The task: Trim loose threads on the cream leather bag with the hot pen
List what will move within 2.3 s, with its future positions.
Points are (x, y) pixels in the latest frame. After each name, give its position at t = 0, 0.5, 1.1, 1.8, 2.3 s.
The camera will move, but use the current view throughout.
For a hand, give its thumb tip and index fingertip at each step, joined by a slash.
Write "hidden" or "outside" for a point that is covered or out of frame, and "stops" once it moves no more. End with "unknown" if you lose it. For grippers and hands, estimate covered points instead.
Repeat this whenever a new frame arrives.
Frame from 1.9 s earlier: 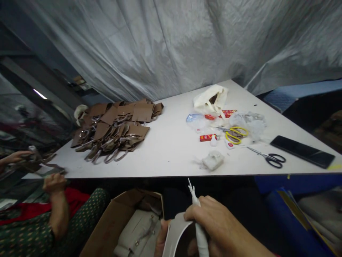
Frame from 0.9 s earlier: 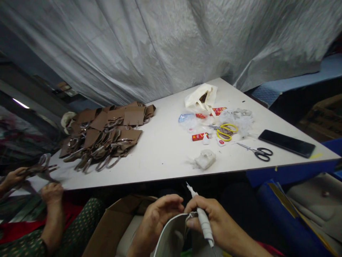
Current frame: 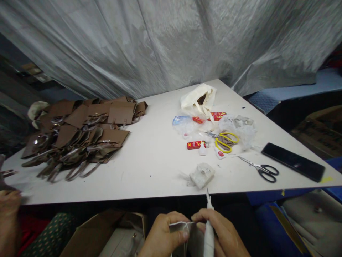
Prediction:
cream leather bag: (187, 240) (193, 220) (200, 213) (201, 217) (205, 221)
white hot pen: (209, 228) (234, 191) (220, 184) (220, 185) (222, 189)
left hand: (192, 235)/(192, 230) (185, 205)/(183, 211) (196, 201)/(196, 204) (198, 207)/(199, 208) (201, 209)/(202, 212)
right hand: (202, 227)/(196, 223) (217, 183)/(215, 185) (206, 179)/(205, 180) (210, 183)/(208, 195) (210, 188)/(211, 203)

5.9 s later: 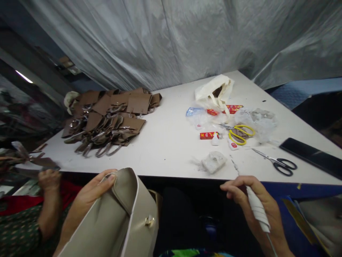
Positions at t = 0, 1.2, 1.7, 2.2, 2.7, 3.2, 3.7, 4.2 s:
cream leather bag: (118, 220) (169, 223) (168, 220) (163, 222) (163, 250) (176, 226) (189, 196) (200, 187)
white hot pen: (254, 203) (207, 223) (212, 223) (206, 227) (199, 233) (201, 205) (244, 183) (235, 165)
left hand: (119, 170)/(122, 177) (141, 217)/(139, 217) (138, 223)/(137, 225) (134, 223)/(131, 224) (119, 235)/(120, 205) (187, 210)/(193, 201) (192, 182)/(187, 186) (204, 176)/(203, 180)
right hand: (228, 185)/(231, 188) (199, 227)/(198, 225) (197, 228)/(202, 219) (196, 232)/(198, 227) (182, 232)/(189, 233) (185, 200)/(194, 202) (227, 172)/(222, 167) (221, 160)/(220, 165)

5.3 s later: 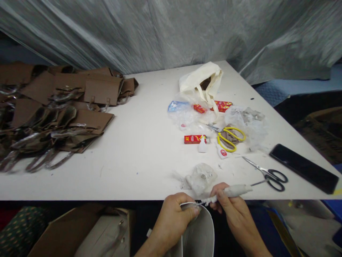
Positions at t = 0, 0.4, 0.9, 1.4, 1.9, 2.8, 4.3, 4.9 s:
cream leather bag: (197, 231) (199, 234) (197, 233) (185, 229) (185, 233) (188, 242) outside outside
white hot pen: (229, 193) (226, 194) (230, 203) (232, 200) (208, 201) (224, 205) (233, 229) outside
left hand: (197, 212)/(197, 214) (198, 214)/(200, 217) (197, 212)/(198, 213) (189, 202)/(187, 205) (186, 208)/(183, 214) (191, 218)/(188, 223) (195, 230)/(192, 230) (192, 229)/(188, 228)
right hand: (217, 190)/(211, 200) (214, 192)/(210, 203) (212, 198)/(209, 209) (214, 191)/(210, 195) (198, 190)/(202, 199) (208, 203)/(205, 217) (212, 224)/(209, 233) outside

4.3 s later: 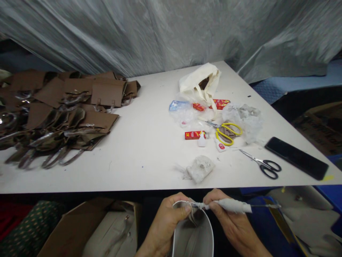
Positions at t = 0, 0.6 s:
white hot pen: (227, 205) (215, 237)
right hand: (209, 201)/(207, 210) (199, 228)/(196, 232)

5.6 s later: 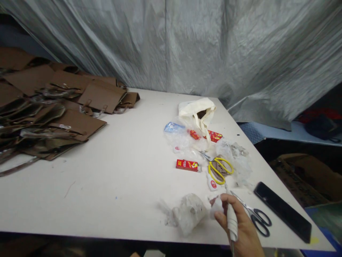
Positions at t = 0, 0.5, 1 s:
white hot pen: (232, 220) (197, 176) (199, 175)
small white glue bottle: (216, 208) (191, 172) (192, 172)
right hand: (216, 211)/(218, 203) (193, 173)/(195, 172) (196, 172)/(198, 173)

